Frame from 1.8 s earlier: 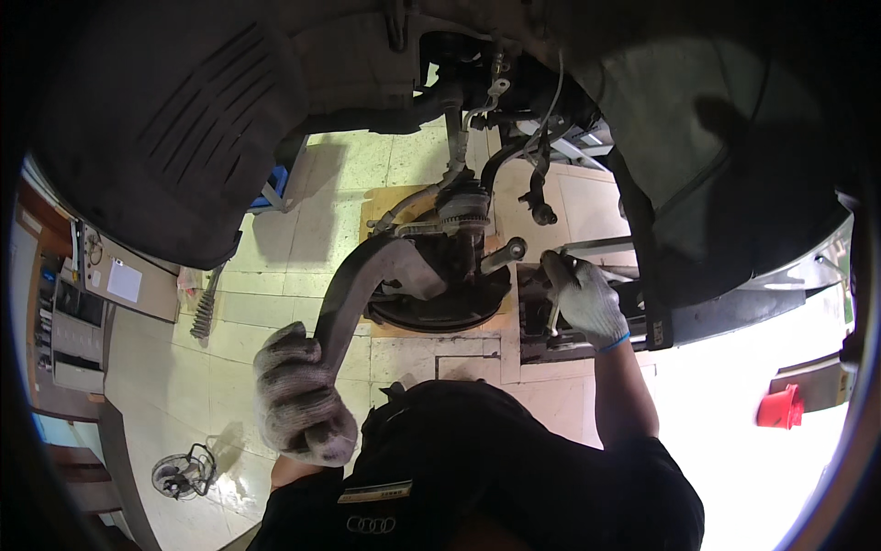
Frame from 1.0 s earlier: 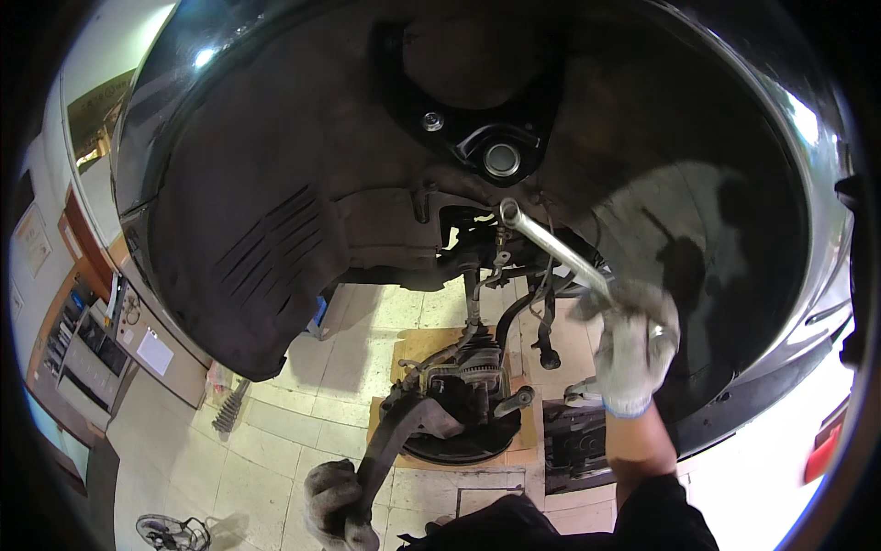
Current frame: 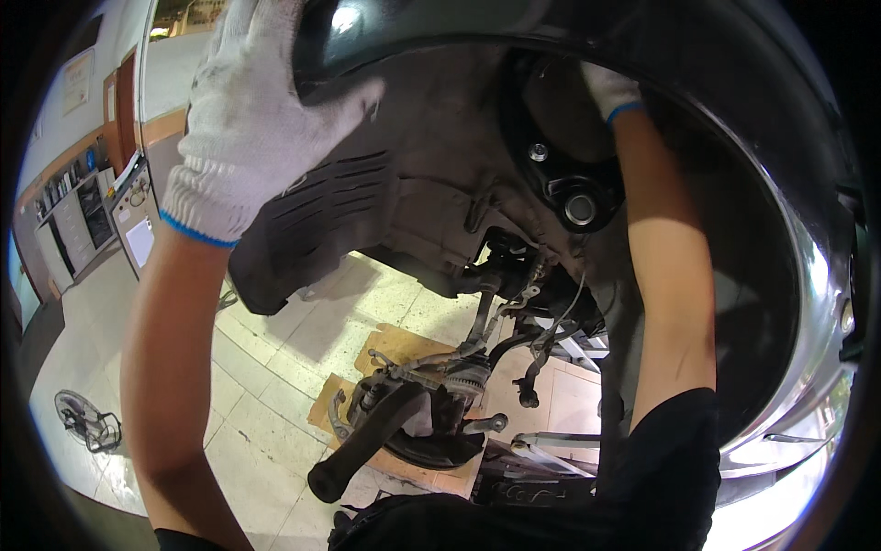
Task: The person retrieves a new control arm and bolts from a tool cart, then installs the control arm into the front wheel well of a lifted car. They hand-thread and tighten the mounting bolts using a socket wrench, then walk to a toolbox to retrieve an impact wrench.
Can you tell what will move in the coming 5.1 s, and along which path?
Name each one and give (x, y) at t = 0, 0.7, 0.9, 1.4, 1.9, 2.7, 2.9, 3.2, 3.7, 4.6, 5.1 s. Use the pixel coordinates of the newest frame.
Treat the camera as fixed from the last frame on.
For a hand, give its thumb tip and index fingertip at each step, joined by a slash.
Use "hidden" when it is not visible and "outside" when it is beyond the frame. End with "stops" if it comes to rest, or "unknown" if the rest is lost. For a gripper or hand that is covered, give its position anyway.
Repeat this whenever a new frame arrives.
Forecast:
L-shaped steel socket wrench: hidden hidden (563, 67) (569, 67) (574, 68) (198, 402) (209, 401) hidden hidden hidden hidden
steel combination wrench: hidden hidden hidden hidden hidden hidden hidden hidden (236, 303) (287, 180) (253, 159)
left hand: (339, 76)/outside (326, 69)/outside (335, 71)/outside (331, 58)/outside (331, 73)/outside (204, 400)/(207, 398) (209, 401)/(212, 403) (155, 427)/(153, 430) (135, 389)/(135, 393) (158, 245)/(156, 246) (254, 159)/(262, 162)
right hand: (572, 54)/(581, 43) (557, 36)/(569, 21) (564, 40)/(576, 39) (535, 112)/(533, 93) (583, 59)/(571, 39) (562, 477)/(570, 475) (430, 511)/(432, 519) (307, 435)/(308, 445) (231, 297)/(236, 309) (289, 175)/(292, 182) (256, 158)/(255, 161)

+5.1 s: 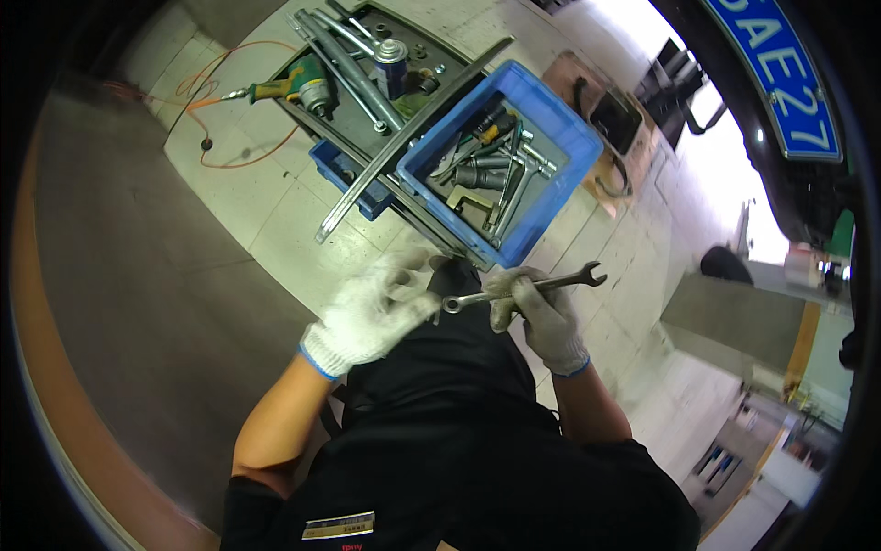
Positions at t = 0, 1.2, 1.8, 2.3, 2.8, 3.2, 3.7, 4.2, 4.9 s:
L-shaped steel socket wrench: hidden (357, 149) (371, 166) hidden hidden hidden hidden hidden hidden
ratchet wrench with black handle: (351, 19) (351, 19) (351, 19) (351, 19) (359, 26) (372, 15) outside (522, 217) (668, 329)
steel socket: hidden hidden (528, 130) (341, 136) (301, 237) (293, 221) (345, 125) (429, 288) (593, 355)
left hand: (415, 305)/(410, 266) (358, 175)/(344, 154) (384, 169)/(374, 151) (320, 122)/(348, 141) (297, 240)/(309, 241) (290, 223)/(301, 218) (362, 151)/(366, 110) (437, 344)/(426, 269) (581, 378)/(587, 347)
right hand: (523, 276)/(495, 284) (542, 168)/(550, 164) (529, 136)/(506, 131) (339, 128)/(337, 102) (381, 43)/(386, 40) (376, 34)/(392, 29) (385, 22)/(390, 64) (478, 209)/(469, 231) (647, 329)/(629, 336)

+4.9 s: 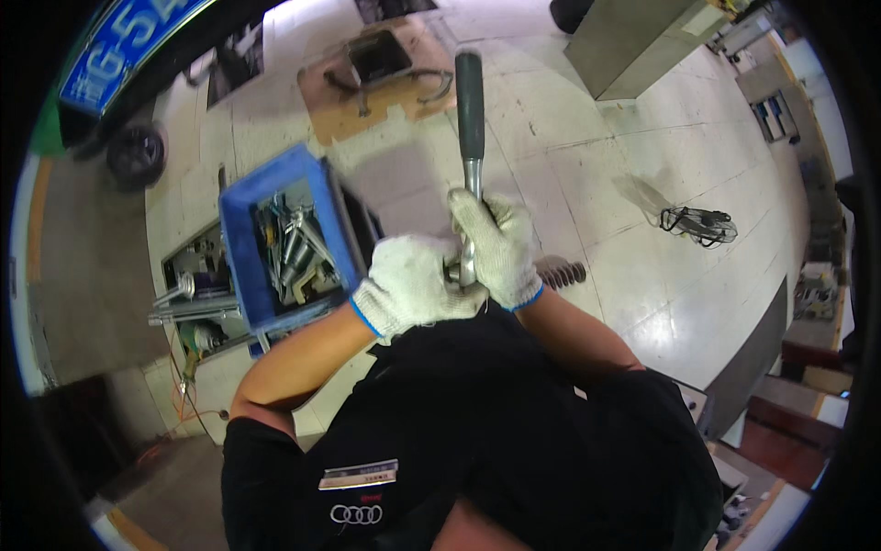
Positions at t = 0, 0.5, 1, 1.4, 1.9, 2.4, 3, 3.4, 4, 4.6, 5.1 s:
ratchet wrench with black handle: (472, 165) (627, 80) (645, 24) outside outside outside hidden hidden hidden hidden hidden
steel socket: (452, 271) hidden hidden hidden outside outside hidden hidden hidden hidden hidden
left hand: (480, 290)/(451, 267) (614, 123)/(598, 119) outside/(610, 12) outside outside unknown
right hand: (455, 195)/(457, 219) (632, 90)/(610, 78) (621, 12)/(622, 3) outside outside outside unknown

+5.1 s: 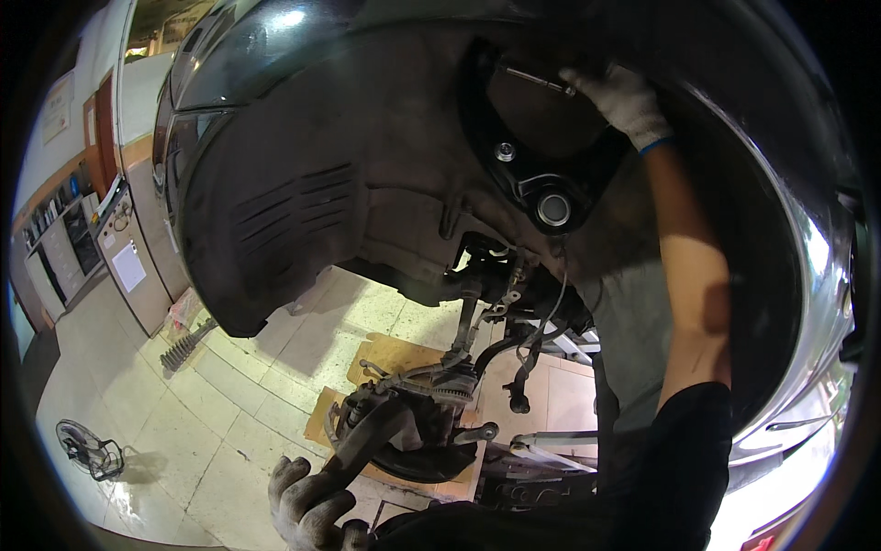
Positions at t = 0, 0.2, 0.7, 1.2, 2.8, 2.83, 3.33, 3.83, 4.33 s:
ratchet wrench with black handle: (595, 83) (566, 106) (575, 92) (562, 91) (576, 90) (572, 85) (559, 105) (553, 121) (575, 97)
steel socket: (549, 85) (542, 82) (528, 78) stops
left hand: (359, 522)/(345, 495) (356, 520)/(344, 496) (357, 518)/(347, 497) (352, 517)/(346, 496) stops
right hand: (574, 82)/(558, 48) (563, 105)/(560, 72) (550, 90)/(554, 78) (550, 96)/(543, 73) (556, 94)/(553, 78) (555, 94)/(553, 78) (549, 99)/(560, 72) (559, 95)/(556, 68) (557, 103)/(557, 80)

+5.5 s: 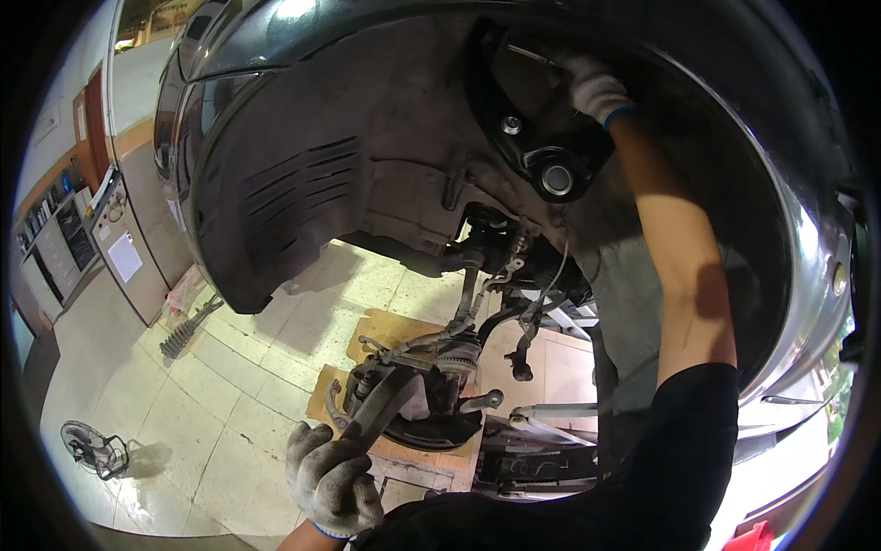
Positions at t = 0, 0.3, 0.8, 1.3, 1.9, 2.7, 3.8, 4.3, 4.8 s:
ratchet wrench with black handle: (567, 80) (552, 103) (565, 83) (552, 96) (568, 70) (572, 71) (568, 73) (584, 67) (444, 154)
left hand: (367, 476)/(361, 463) (360, 471)/(356, 459) (363, 474)/(359, 462) (359, 470)/(354, 461) (361, 472)/(357, 460) (362, 463)/(360, 455) (357, 460)/(360, 453) (378, 458)/(369, 441) (260, 460)/(244, 426)
right hand: (556, 75)/(548, 49) (548, 69)/(548, 54) (546, 77)/(538, 51) (557, 71)/(550, 49) (551, 79)/(555, 59) (550, 72)/(549, 52) (540, 73)/(549, 50) (574, 71)/(566, 54) (661, 158)/(667, 135)

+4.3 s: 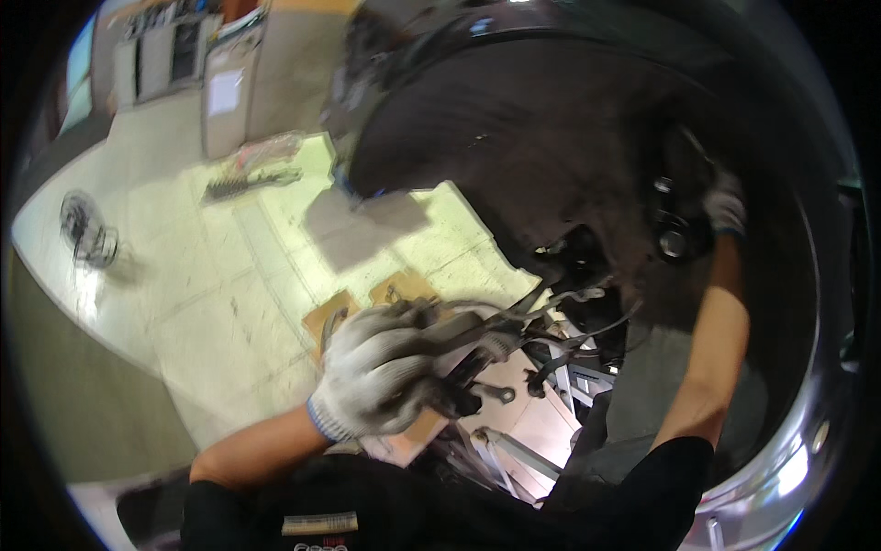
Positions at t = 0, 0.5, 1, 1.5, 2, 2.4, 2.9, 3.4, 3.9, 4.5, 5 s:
ratchet wrench with black handle: (717, 176) (586, 174) (400, 195) (272, 226) (310, 134) (375, 125) (373, 91) (381, 88) (383, 74) (417, 107) (415, 91)
steel socket: (699, 149) hidden hidden hidden hidden (379, 113) (381, 101) (384, 89) (389, 79) (417, 110) hidden
left hand: (420, 378)/(431, 356) (290, 319)/(301, 277) (296, 272)/(304, 269) (284, 178)/(288, 195) (319, 113)/(319, 127) (343, 113)/(340, 119) (379, 90)/(381, 97) (384, 85)/(379, 91) (383, 78)/(379, 84) (379, 90)/(379, 93) (391, 92)/(388, 91)
right hand: (708, 175)/(710, 158) (742, 277)/(754, 263) (340, 427)/(351, 427) (270, 222)/(279, 210) (307, 125)/(312, 125) (375, 118)/(380, 119) (372, 98)/(376, 100) (383, 91)/(390, 91) (389, 79)/(394, 81) (417, 106)/(420, 110) (413, 89)/(415, 94)

